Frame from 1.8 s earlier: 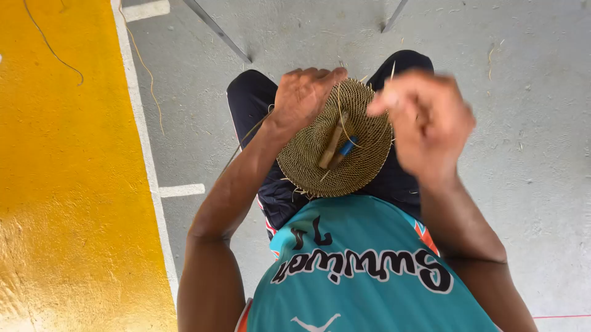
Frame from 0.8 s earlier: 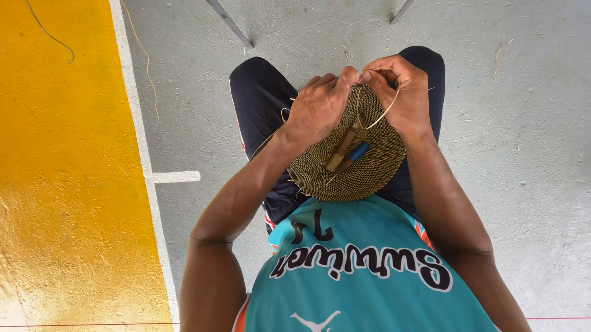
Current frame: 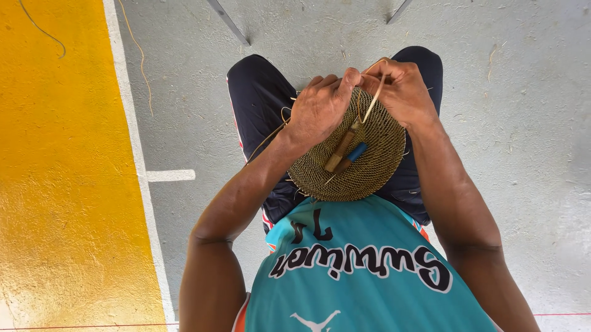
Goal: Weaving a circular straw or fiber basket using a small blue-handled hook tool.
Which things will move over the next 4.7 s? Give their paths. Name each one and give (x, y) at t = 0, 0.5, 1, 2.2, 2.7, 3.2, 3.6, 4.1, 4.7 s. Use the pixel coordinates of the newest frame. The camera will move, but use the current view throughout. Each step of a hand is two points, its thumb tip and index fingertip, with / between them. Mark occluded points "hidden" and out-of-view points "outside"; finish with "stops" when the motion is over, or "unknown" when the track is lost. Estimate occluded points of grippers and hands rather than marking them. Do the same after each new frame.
short pale weaving strand: (376, 96) (372, 95) (381, 103) (348, 122) (359, 122) (351, 126) (362, 119) (363, 119) (368, 112)
long dark core reed: (260, 145) (258, 148) (261, 147) (255, 154) (246, 161) (230, 160) (224, 163) stops
left hand: (343, 89)/(350, 70) (343, 90)/(350, 76) (343, 90)/(348, 78) (357, 84)/(350, 81) (358, 91)/(360, 77) (351, 83)/(348, 81) (352, 94)/(351, 75) (347, 91)/(352, 72) (347, 90)/(353, 64)
right hand: (357, 79)/(361, 83) (361, 79)/(361, 84) (415, 68)/(410, 51) (382, 97)/(389, 56) (382, 96)/(388, 56) (426, 76)/(428, 46) (402, 86)/(400, 81) (383, 92)/(382, 89) (398, 74)/(397, 71)

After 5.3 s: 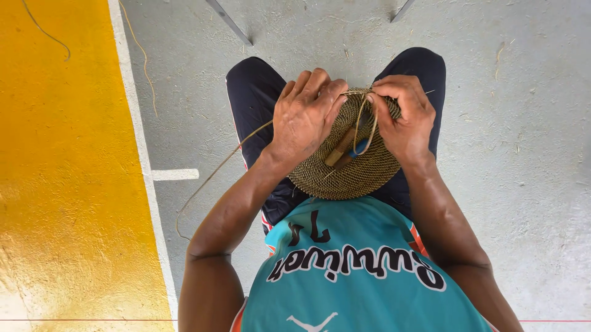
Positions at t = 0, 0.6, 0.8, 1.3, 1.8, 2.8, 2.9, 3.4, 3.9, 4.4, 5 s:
round woven basket: (344, 145) (351, 143) (350, 144) (349, 151) (347, 154) (339, 161) (339, 157) (344, 160) (346, 150) stops
short pale weaving strand: (368, 136) (361, 137) (366, 132) (375, 124) (376, 135) (360, 116) (356, 113) stops
long dark core reed: (222, 164) (235, 162) (231, 169) (134, 146) (69, 127) (196, 28) (204, 24) (223, 15) (114, 59) (165, 63) (147, 66)
left hand: (345, 99)/(342, 87) (344, 100)/(340, 83) (335, 103)/(329, 97) (329, 79)/(325, 75) (313, 78)/(296, 57) (303, 91)/(291, 70) (300, 86)/(287, 69) (313, 97)/(297, 82) (299, 105)/(278, 91) (354, 100)/(345, 96) (350, 94)/(347, 88)
right hand: (369, 92)/(378, 89) (365, 96)/(375, 91) (368, 97)/(369, 90) (369, 99)/(363, 95) (356, 105)/(347, 94) (327, 109)/(317, 97) (330, 108)/(320, 95) (337, 122)/(322, 103) (384, 106)/(387, 95) (379, 104)/(382, 94) (361, 110)/(371, 95)

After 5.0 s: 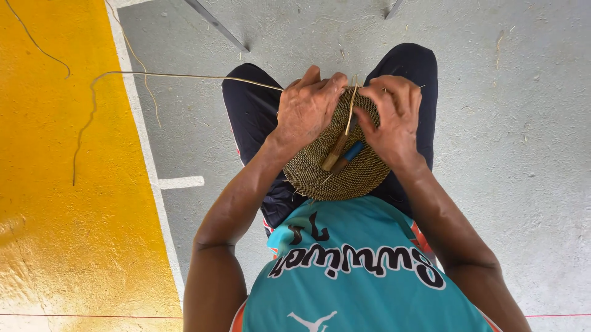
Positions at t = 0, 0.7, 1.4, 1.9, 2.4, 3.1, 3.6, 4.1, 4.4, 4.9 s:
short pale weaving strand: (351, 111) (377, 38) (349, 42) (344, 50) (346, 58) (342, 125) (376, 104) (375, 104) (372, 93) (373, 97)
long dark core reed: (143, 73) (141, 74) (141, 69) (140, 66) (138, 71) (131, 53) (136, 58) (129, 62) stops
left hand: (343, 90)/(339, 84) (340, 88)/(341, 83) (337, 89)/(349, 78) (335, 88)/(347, 72) (332, 83)/(345, 70) (335, 82)/(350, 61) (338, 89)/(347, 68) (338, 90)/(345, 68) (337, 90)/(343, 69) (339, 91)/(344, 77)
right hand: (355, 105)/(363, 89) (359, 82)/(361, 82) (359, 90)/(364, 87) (347, 118)/(351, 117) (330, 126)/(326, 125) (393, 97)/(420, 72) (364, 69)/(364, 63) (359, 76)/(358, 74) (354, 79)/(357, 83) (351, 83)/(354, 87)

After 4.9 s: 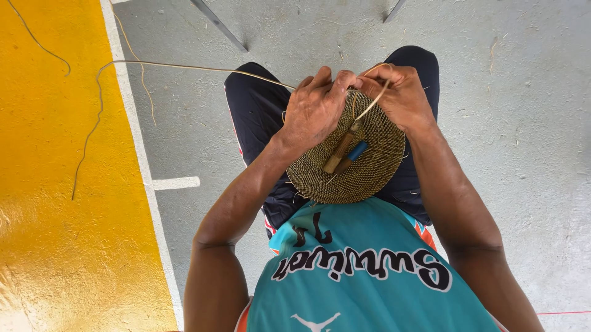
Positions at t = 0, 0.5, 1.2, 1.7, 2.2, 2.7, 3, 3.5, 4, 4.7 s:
round woven basket: (345, 146) (346, 149) (346, 146) (347, 145) (346, 147) (346, 146) (347, 145) (336, 137) (349, 149) (348, 151)
wooden-handled knife: (340, 151) (340, 151) (340, 151) (340, 151) (340, 151) (340, 151) (340, 151) (340, 151) (340, 151) (332, 166)
short pale weaving strand: (377, 97) (364, 94) (385, 52) (351, 44) (337, 43) (350, 45) (350, 61) (361, 108) (369, 70) (365, 59)
long dark core reed: (139, 62) (143, 66) (141, 54) (138, 59) (137, 65) (137, 70) (135, 69) (130, 82) (135, 67) (135, 52)
left hand: (345, 90)/(350, 76) (346, 92)/(349, 82) (350, 87)/(346, 86) (342, 90)/(357, 80) (341, 85)/(348, 77) (341, 86)/(353, 72) (340, 86)/(349, 73) (327, 76)/(338, 51) (353, 100)/(353, 85) (365, 90)/(360, 81)
right hand: (355, 83)/(359, 86) (358, 84)/(357, 84) (365, 88)/(366, 88) (357, 74)/(361, 69) (350, 89)/(353, 83) (353, 108)/(365, 87) (346, 121)/(341, 118) (367, 146)/(367, 138) (401, 76)/(404, 65) (345, 160)/(335, 150)

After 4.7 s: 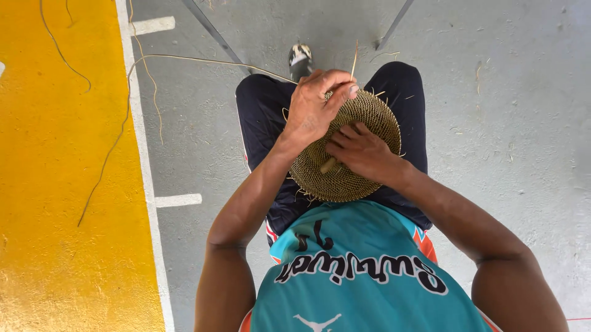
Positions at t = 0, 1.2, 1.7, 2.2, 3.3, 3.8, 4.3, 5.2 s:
round woven basket: (344, 146) (332, 147) (337, 148) (337, 148) (333, 158) (337, 153) (334, 148) (328, 139)
wooden-handled knife: (330, 164) (383, 78) (360, 81) (370, 89) (396, 67) (409, 94) (365, 81) (335, 134)
short pale weaving strand: (355, 63) (359, 69) (350, 81) (353, 68) (350, 92) (360, 92) (350, 83) (344, 59)
long dark core reed: (152, 56) (125, 78) (124, 70) (120, 79) (107, 81) (107, 86) (110, 86) (104, 77)
left hand: (355, 88)/(351, 81) (340, 82)/(340, 75) (344, 90)/(341, 81) (339, 84)/(344, 89) (334, 103)/(338, 114) (348, 102)/(344, 108) (345, 90)/(338, 87) (331, 76)/(325, 75)
right hand: (342, 160)/(332, 151) (394, 84)/(386, 79) (363, 91)/(365, 69) (380, 84)/(375, 75) (396, 75)/(390, 63) (409, 59)/(400, 56) (364, 85)/(365, 70) (336, 137)/(330, 120)

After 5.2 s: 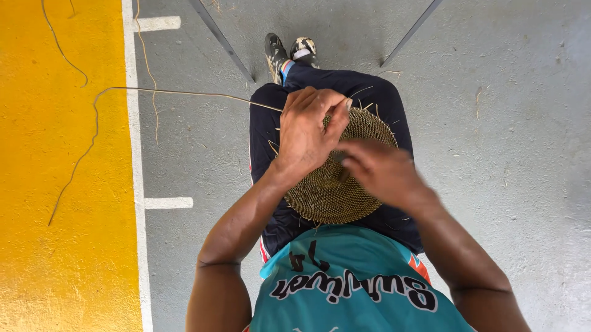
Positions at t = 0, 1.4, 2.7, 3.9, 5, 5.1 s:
wooden-handled knife: (341, 159) (334, 171) stops
short pale weaving strand: (359, 91) (370, 133) (362, 95) (365, 108) stops
long dark core reed: (125, 88) (160, 97) (145, 113) stops
left hand: (347, 107)/(341, 104) (344, 116)/(334, 113) (334, 119)/(341, 108) (333, 119)/(338, 111) (337, 121)/(341, 110) (339, 122)/(343, 111)
right hand: (344, 162)/(339, 146) (361, 115)/(367, 111) (361, 80)/(361, 75) (351, 107)/(353, 107) (349, 108)/(351, 112) (349, 109)/(351, 113)

